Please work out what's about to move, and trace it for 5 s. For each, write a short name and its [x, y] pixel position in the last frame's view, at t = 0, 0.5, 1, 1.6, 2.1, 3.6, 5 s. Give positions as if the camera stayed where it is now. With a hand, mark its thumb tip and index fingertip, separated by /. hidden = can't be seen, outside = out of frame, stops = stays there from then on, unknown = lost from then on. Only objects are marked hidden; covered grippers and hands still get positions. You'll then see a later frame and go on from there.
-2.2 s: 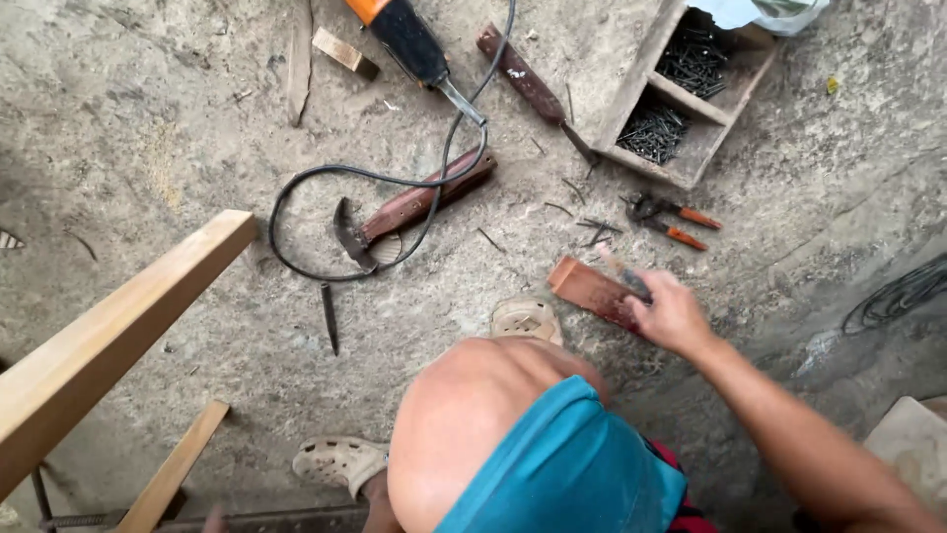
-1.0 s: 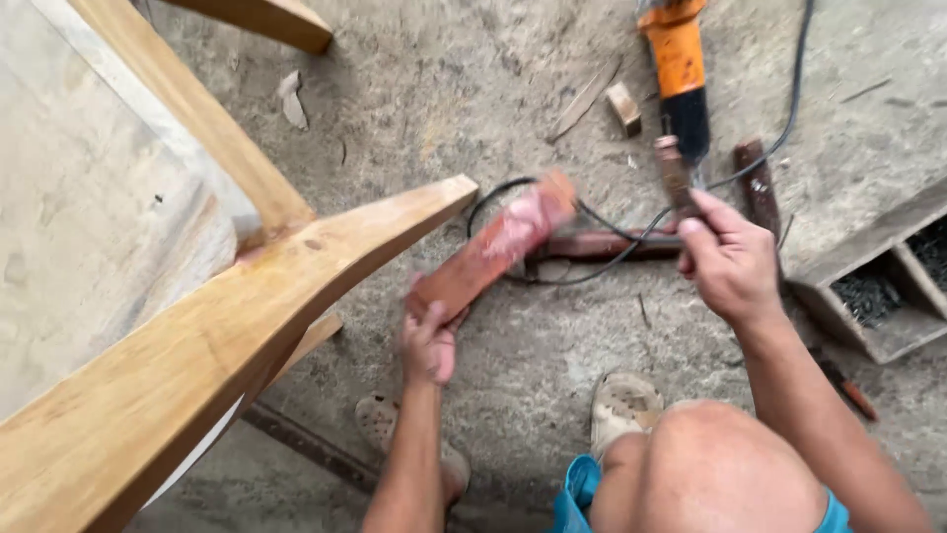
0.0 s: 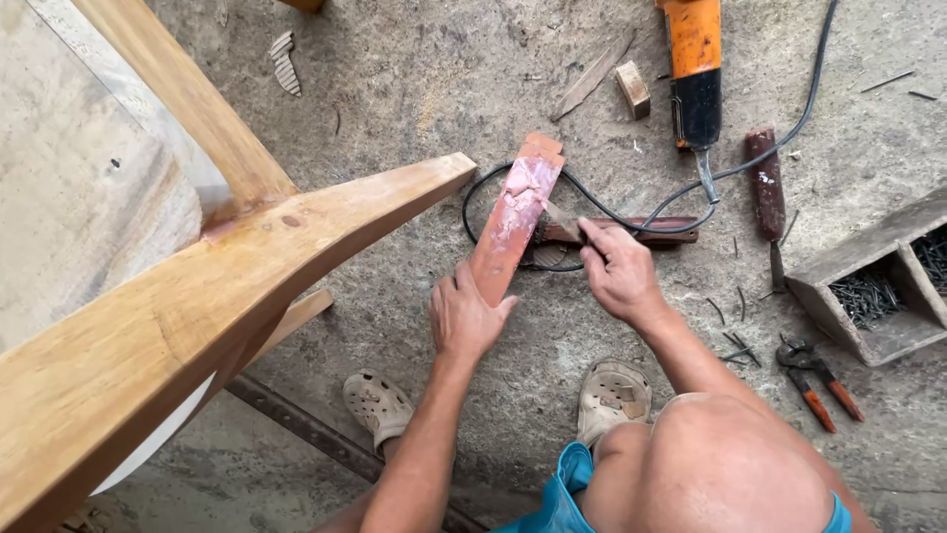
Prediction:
small knife with dark handle: [576, 230] [564, 249] [558, 224] [563, 253] [541, 268] [552, 246] hidden
right hand: [582, 249]/[581, 217] [579, 273]/[576, 242] [578, 249]/[560, 218] [585, 281]/[575, 250] [558, 287]/[551, 259] [573, 266]/[559, 238] [588, 219]/[561, 194]

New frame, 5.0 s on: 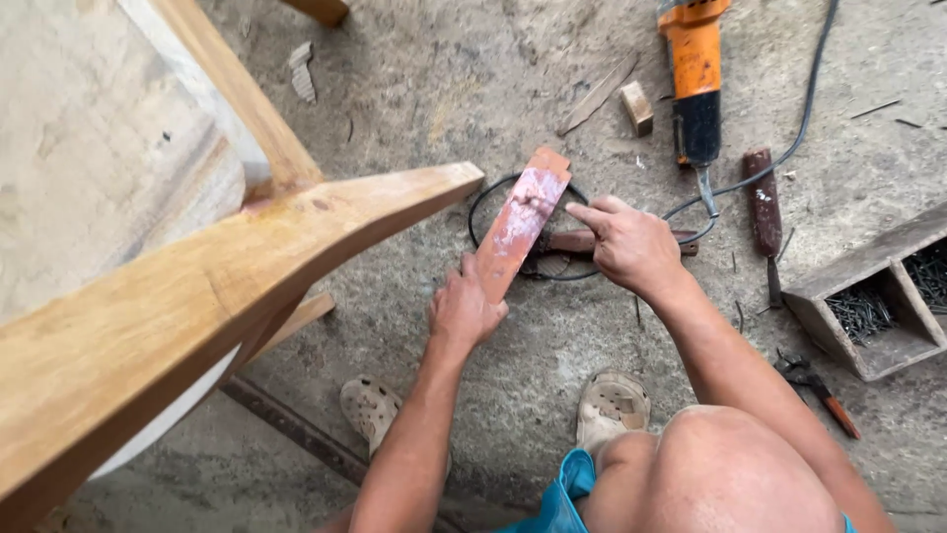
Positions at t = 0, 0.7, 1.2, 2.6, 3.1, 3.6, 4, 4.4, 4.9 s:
reddish wooden board with pink filler: [521, 224] [525, 223] [547, 190] [689, 468] stops
small knife with dark handle: hidden [548, 211] [608, 210] hidden [151, 259] [15, 223] [47, 235] [79, 198] [17, 227]
wooden chair with pale seat: [170, 222] [170, 222] [170, 222] hidden hidden outside outside outside outside
left hand: [504, 308]/[465, 256] [507, 306]/[465, 251] [558, 278]/[506, 241] unknown
right hand: [595, 231]/[568, 206] [591, 241]/[558, 209] [631, 243]/[624, 207] unknown

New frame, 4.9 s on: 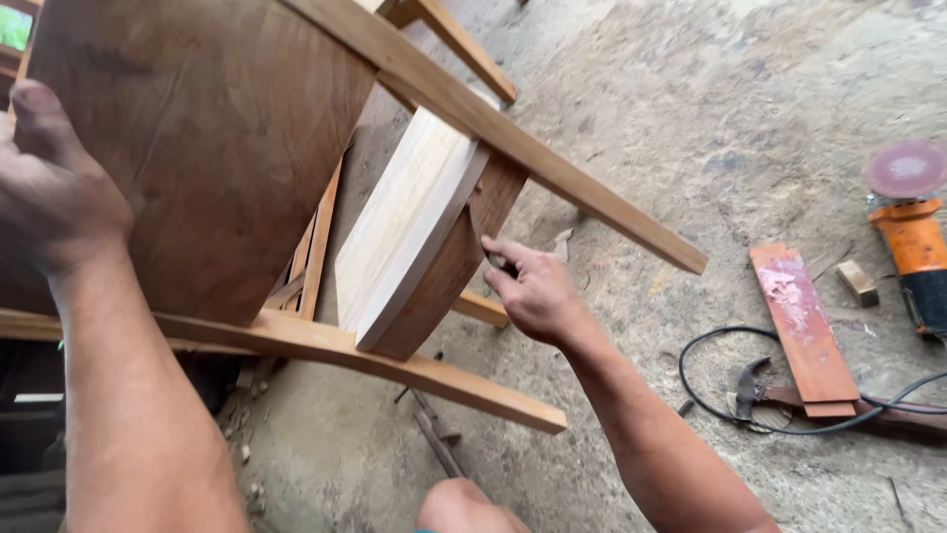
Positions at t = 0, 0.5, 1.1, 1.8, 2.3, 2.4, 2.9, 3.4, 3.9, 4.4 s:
small knife with dark handle: [481, 243] [505, 221] [510, 232] [478, 251] [490, 228] [480, 238] [503, 206] [472, 260] [522, 203] [529, 212]
left hand: [43, 129]/[72, 152] [64, 128]/[87, 171] [45, 128]/[63, 142] [44, 120]/[61, 121] [50, 121]/[72, 142] [49, 130]/[70, 142] [47, 125]/[76, 170] [33, 133]/[53, 142] [43, 137]/[47, 131] [35, 122]/[65, 177]
right hand: [489, 274]/[486, 240] [511, 249]/[509, 213] [520, 268]/[512, 240] [485, 285]/[478, 249] [495, 260]/[493, 219] [485, 275]/[485, 234] [510, 245]/[508, 205] [491, 292]/[483, 256] [534, 234]/[531, 195] [552, 240]/[537, 202]

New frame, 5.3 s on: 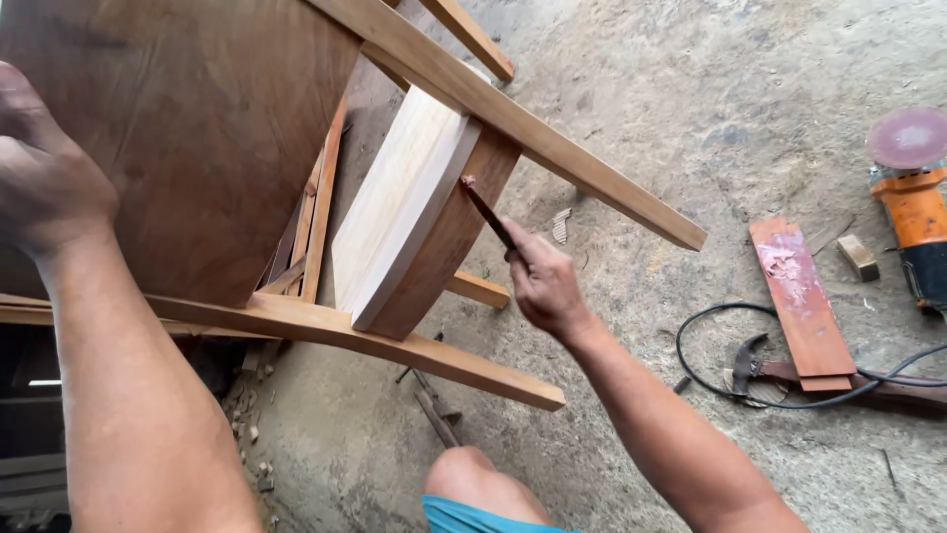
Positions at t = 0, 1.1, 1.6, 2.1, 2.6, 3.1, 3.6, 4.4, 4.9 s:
small knife with dark handle: [491, 218] [496, 231] [455, 270] [451, 260] [452, 256] [447, 273] [453, 255] [464, 266] [508, 189]
right hand: [512, 257]/[500, 223] [506, 269]/[494, 232] [478, 312]/[462, 270] [474, 305]/[453, 260] [463, 300]/[451, 251] [467, 312]/[452, 266] [469, 300]/[455, 251] [478, 306]/[467, 267] [533, 218]/[514, 184]

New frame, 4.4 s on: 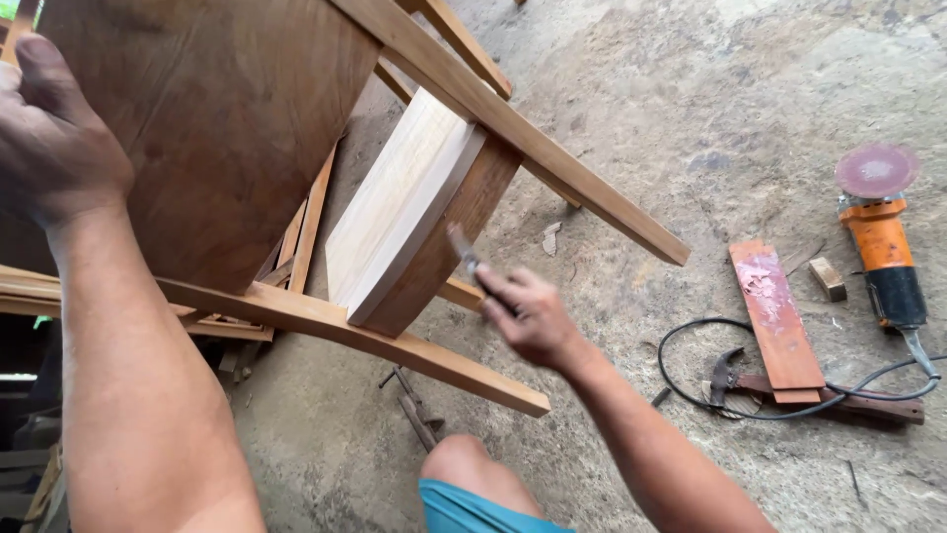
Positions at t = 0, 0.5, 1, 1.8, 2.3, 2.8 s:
small knife with dark handle: [472, 262] [519, 190] [513, 218] [519, 181] [518, 175] [522, 200]
left hand: [40, 68]/[61, 105] [38, 71]/[59, 69] [41, 55]/[57, 60] [52, 71]/[67, 53] [44, 77]/[57, 69] [43, 73]/[60, 68]
right hand: [484, 302]/[475, 264] [542, 219]/[525, 185] [524, 248]/[511, 207] [538, 223]/[523, 185] [538, 223]/[525, 191] [532, 220]/[522, 194]

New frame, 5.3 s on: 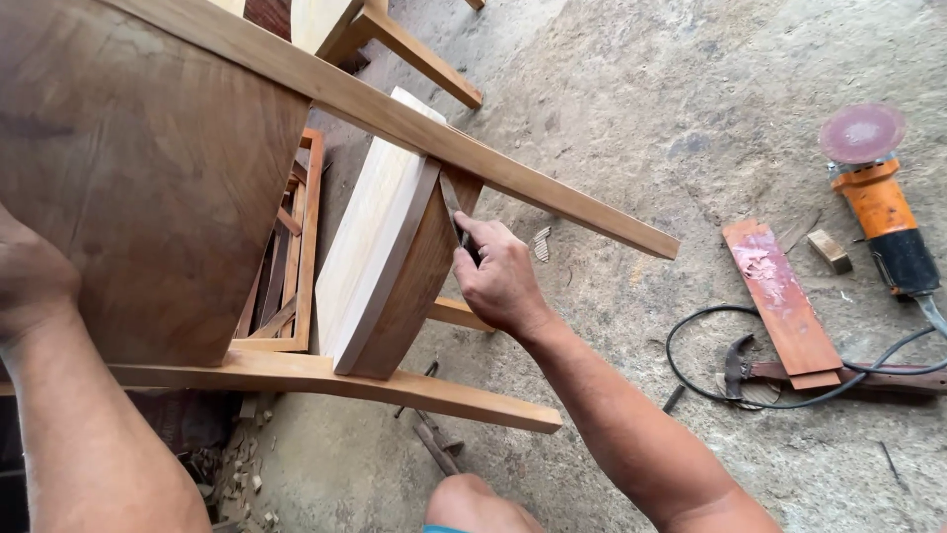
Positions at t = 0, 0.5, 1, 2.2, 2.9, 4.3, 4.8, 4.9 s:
small knife with dark handle: [457, 216] [465, 215] [450, 247] [492, 199] [483, 203] [544, 210] [699, 43] [700, 105]
right hand: [461, 250]/[459, 214] [472, 251]/[469, 214] [463, 272]/[451, 236] [511, 215]/[490, 190] [507, 225]/[489, 192] [558, 240]/[548, 209] [738, 45]/[715, 37] [742, 111]/[735, 113]

